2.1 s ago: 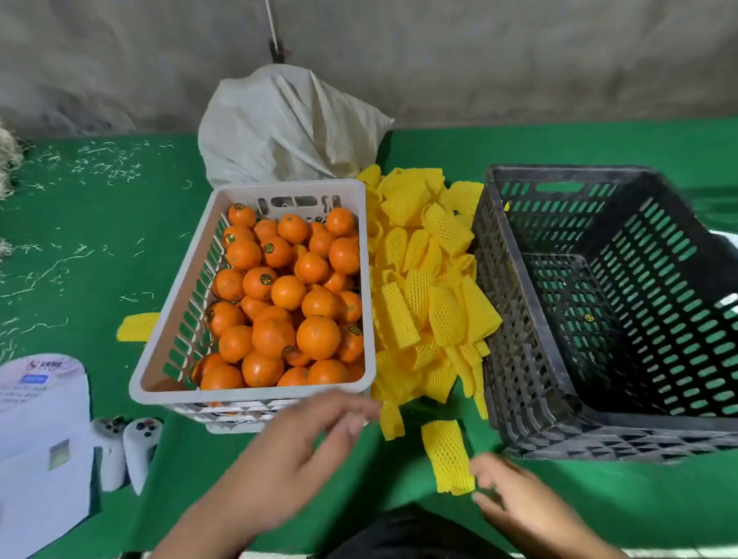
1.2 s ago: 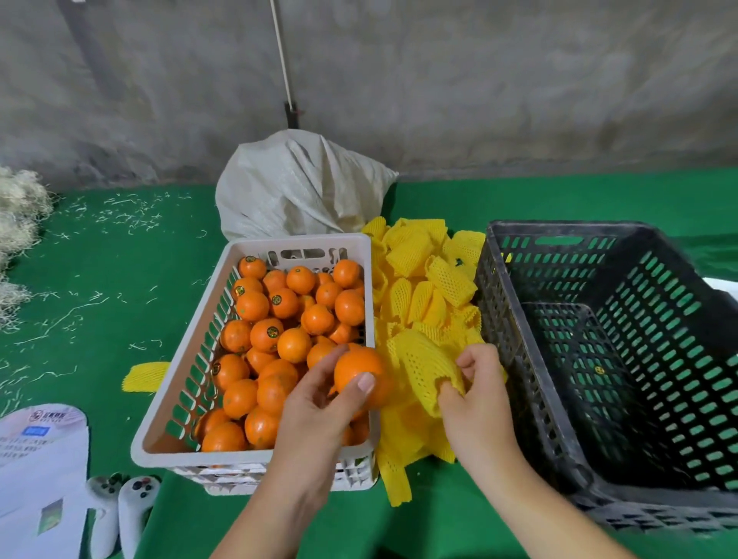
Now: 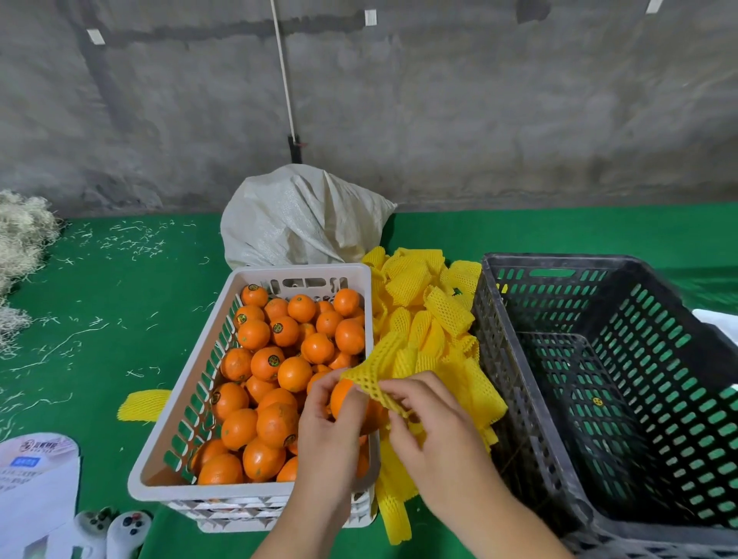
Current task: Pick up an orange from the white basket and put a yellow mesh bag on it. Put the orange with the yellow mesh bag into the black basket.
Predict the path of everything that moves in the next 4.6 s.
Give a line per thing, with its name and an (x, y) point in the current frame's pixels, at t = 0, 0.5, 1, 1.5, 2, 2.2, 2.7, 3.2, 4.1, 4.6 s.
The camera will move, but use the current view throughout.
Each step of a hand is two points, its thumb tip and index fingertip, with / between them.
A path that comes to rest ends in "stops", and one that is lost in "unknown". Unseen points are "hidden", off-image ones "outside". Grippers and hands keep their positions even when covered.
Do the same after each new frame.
orange: (357, 402) (355, 396) (363, 378) (372, 372) (425, 365) (510, 351) (615, 379) (535, 369) hidden hidden
yellow mesh sleeve: (378, 369) (370, 364) (377, 352) (383, 357) (440, 354) (528, 341) (618, 379) (528, 351) stops
orange: (319, 383) (319, 383) (319, 383) (319, 383) (319, 383) (321, 383) (326, 384) (329, 384) (375, 375) (382, 383)
left hand: (364, 380)/(357, 370) (391, 395)/(354, 374) (395, 382)/(361, 358) (397, 389)/(360, 343) (437, 414)/(385, 333) (384, 378)/(372, 327) (338, 427)/(349, 368) (342, 395)/(326, 356) (379, 368)/(384, 361) (389, 373)/(392, 365)
right hand: (390, 411)/(374, 385) (392, 400)/(371, 385) (410, 387)/(397, 375) (434, 386)/(417, 365) (391, 384)/(417, 338) (484, 358)/(514, 326) (496, 395)/(507, 346) (408, 450)/(396, 419) (412, 355)/(403, 346) (413, 350)/(412, 347)

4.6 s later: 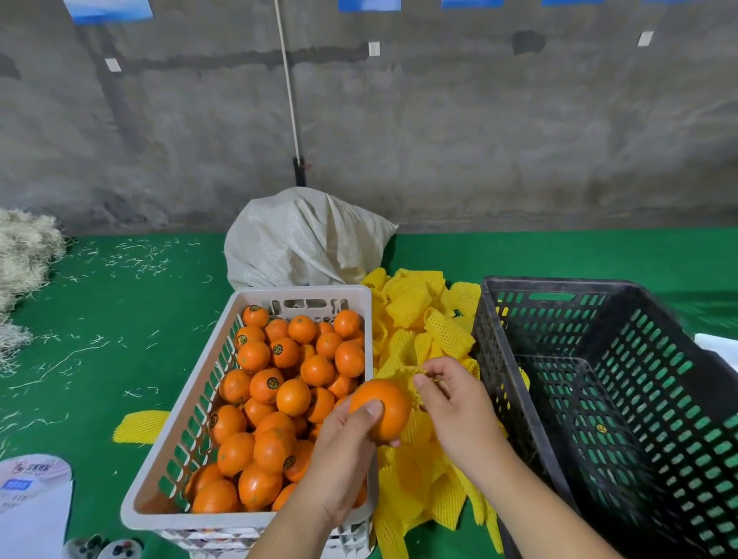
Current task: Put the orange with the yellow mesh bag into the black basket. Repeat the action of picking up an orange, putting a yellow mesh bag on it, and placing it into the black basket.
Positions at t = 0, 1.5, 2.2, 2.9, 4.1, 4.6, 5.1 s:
orange: (381, 409) (372, 377) (391, 390) (589, 382) stops
yellow mesh sleeve: (401, 375) (375, 368) (392, 387) (586, 380) stops
orange: hidden hidden hidden hidden (395, 434) (379, 410) (364, 401)
yellow mesh sleeve: hidden hidden hidden hidden (399, 382) (388, 377) (363, 379)
left hand: (387, 400)/(390, 391) (377, 395)/(366, 355) (402, 414)/(370, 350) (337, 460)/(353, 423) (397, 437)/(399, 400) (389, 414)/(352, 383) (374, 396)/(361, 378)
right hand: (412, 376)/(411, 373) (411, 396)/(391, 380) (404, 390)/(424, 347) (466, 418)/(470, 372) (396, 397)/(405, 400) (406, 383)/(398, 377) (382, 405)/(381, 366)

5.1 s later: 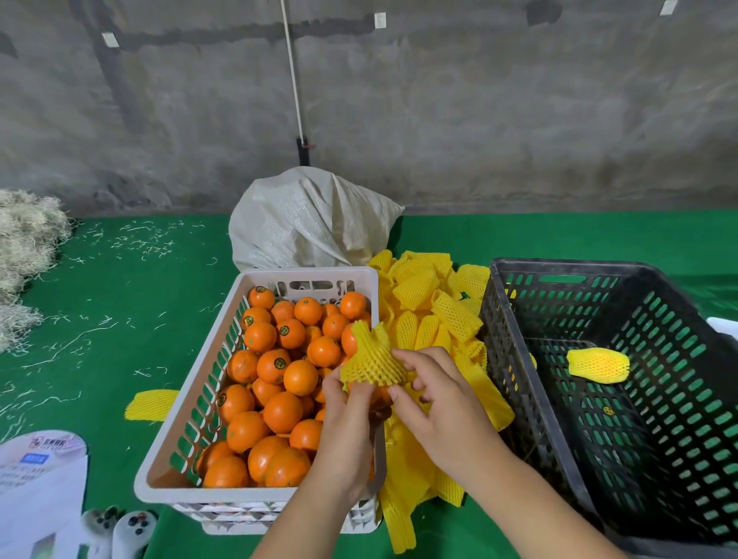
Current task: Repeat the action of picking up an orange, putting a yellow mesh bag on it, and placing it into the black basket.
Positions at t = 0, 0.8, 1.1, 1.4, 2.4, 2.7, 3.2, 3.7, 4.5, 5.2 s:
orange: (374, 380) (371, 366) (369, 370) (472, 356) (558, 343) stops
yellow mesh sleeve: (372, 358) (377, 357) (371, 364) (476, 350) (562, 343) stops
orange: (307, 436) (307, 436) (307, 436) (313, 421) (330, 375) (349, 380) (377, 386) (359, 384) (376, 365) (370, 352)
yellow mesh sleeve: hidden hidden hidden hidden hidden (423, 454) (408, 343) (392, 350) (389, 336) (380, 345)
left hand: (382, 376)/(369, 359) (384, 385)/(366, 351) (385, 382)/(355, 347) (380, 400)/(385, 354) (325, 364)/(329, 361) (326, 372)/(345, 366) (388, 375)/(390, 364) (382, 370)/(358, 355) (396, 377)/(371, 340) (380, 367)/(357, 338)
right hand: (390, 385)/(389, 347) (414, 382)/(402, 372) (398, 376)/(409, 362) (461, 348)/(470, 342) (405, 489)/(404, 469) (446, 449)/(422, 423) (402, 370)/(402, 355) (419, 349)/(420, 354) (411, 362)/(394, 336) (397, 387)/(386, 363)

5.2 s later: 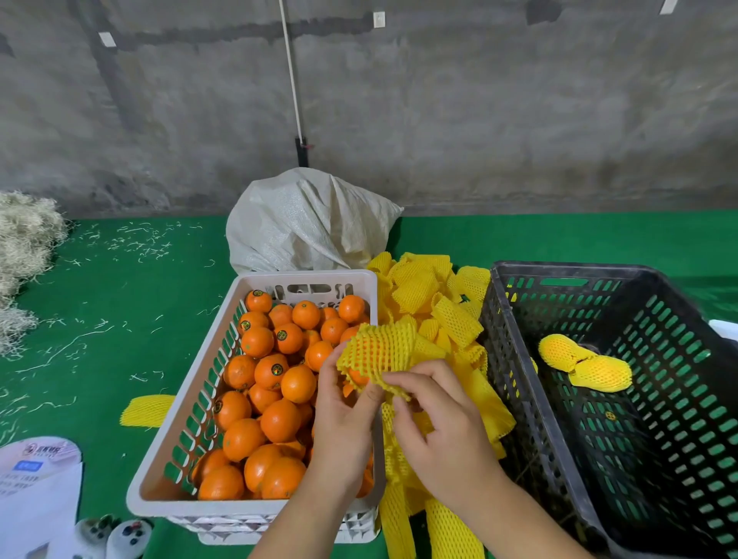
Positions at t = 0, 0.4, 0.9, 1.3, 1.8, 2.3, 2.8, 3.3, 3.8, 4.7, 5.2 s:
orange: (369, 362) (446, 354) (564, 448) (674, 535) (639, 515) (632, 503) stops
yellow mesh sleeve: (379, 353) (447, 347) (565, 443) (675, 533) (635, 507) stops
orange: hidden hidden hidden (337, 459) (347, 390) (364, 409) (381, 425) (397, 435) (390, 414) (352, 394) (388, 396)
yellow mesh sleeve: hidden hidden hidden (455, 392) (445, 375) (407, 380) (415, 372) (415, 367) (417, 367) (361, 372) (386, 375)
left hand: (379, 376)/(356, 346) (412, 399)/(388, 335) (344, 444)/(342, 430) (351, 475)/(352, 448) (348, 378)/(351, 364) (376, 403)/(382, 383) (398, 436)/(403, 402) (423, 437)/(417, 396) (411, 412)/(397, 375) (379, 384)/(351, 370) (404, 398)/(376, 375)
right hand: (396, 398)/(385, 373) (423, 367)/(443, 335) (532, 361)/(584, 329) (448, 414)/(444, 382) (456, 398)/(450, 376) (410, 379)/(409, 361) (425, 373)/(439, 393) (421, 389)/(413, 379) (434, 370)/(431, 368) (395, 410)/(380, 394) (423, 386)/(403, 366)

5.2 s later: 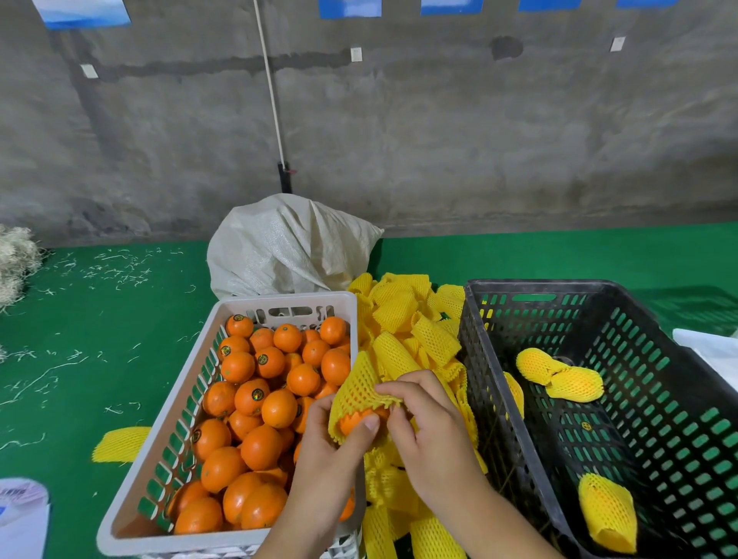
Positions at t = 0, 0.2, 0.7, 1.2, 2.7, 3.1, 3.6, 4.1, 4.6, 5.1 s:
orange: (361, 415) (337, 409) (353, 401) (546, 362) (577, 460) stops
yellow mesh sleeve: (360, 394) (340, 397) (355, 397) (543, 357) (577, 463) stops
orange: hidden hidden hidden (308, 455) (360, 444) (360, 460) (342, 454) (353, 456) (357, 430) (355, 418)
yellow mesh sleeve: hidden hidden hidden hidden (385, 401) (398, 400) (373, 432) (370, 429) (356, 410) (357, 409)
left hand: (378, 416)/(353, 395) (341, 410)/(319, 390) (377, 423)/(334, 370) (315, 458)/(307, 412) (355, 446)/(370, 414) (368, 427)/(381, 417) (366, 425)/(346, 399) (376, 444)/(359, 420) (366, 434)/(355, 392) (375, 431)/(348, 388)
right hand: (397, 403)/(377, 385) (372, 426)/(358, 405) (364, 414)/(388, 364) (517, 368)/(572, 349) (389, 416)/(385, 399) (400, 423)/(390, 411) (394, 428)/(381, 416) (377, 436)/(362, 425) (401, 432)/(387, 400) (393, 444)/(384, 428)

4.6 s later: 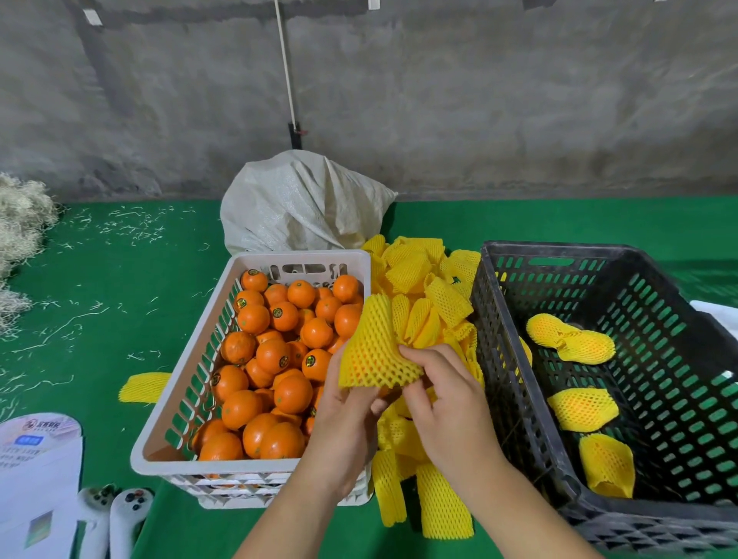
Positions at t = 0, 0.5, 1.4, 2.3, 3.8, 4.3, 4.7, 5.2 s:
orange: (376, 367) (374, 357) (544, 324) (599, 367) stops
yellow mesh sleeve: (376, 347) (377, 348) (550, 317) (600, 365) stops
orange: hidden hidden hidden (300, 391) (352, 385) (357, 370) (342, 376) (352, 363)
yellow mesh sleeve: hidden hidden hidden hidden (378, 347) (373, 343) (347, 359) (353, 351)
left hand: (382, 376)/(371, 340) (390, 375)/(364, 336) (320, 419)/(314, 376) (305, 368)/(304, 366) (361, 362)/(365, 366) (376, 371)/(358, 351) (362, 384)/(344, 356) (371, 387)/(341, 344)
right hand: (415, 376)/(403, 346) (408, 386)/(399, 371) (527, 305)/(551, 317) (392, 383)/(392, 359) (389, 358)/(385, 357) (380, 358)/(373, 354) (365, 386)/(356, 349) (373, 379)/(359, 345)

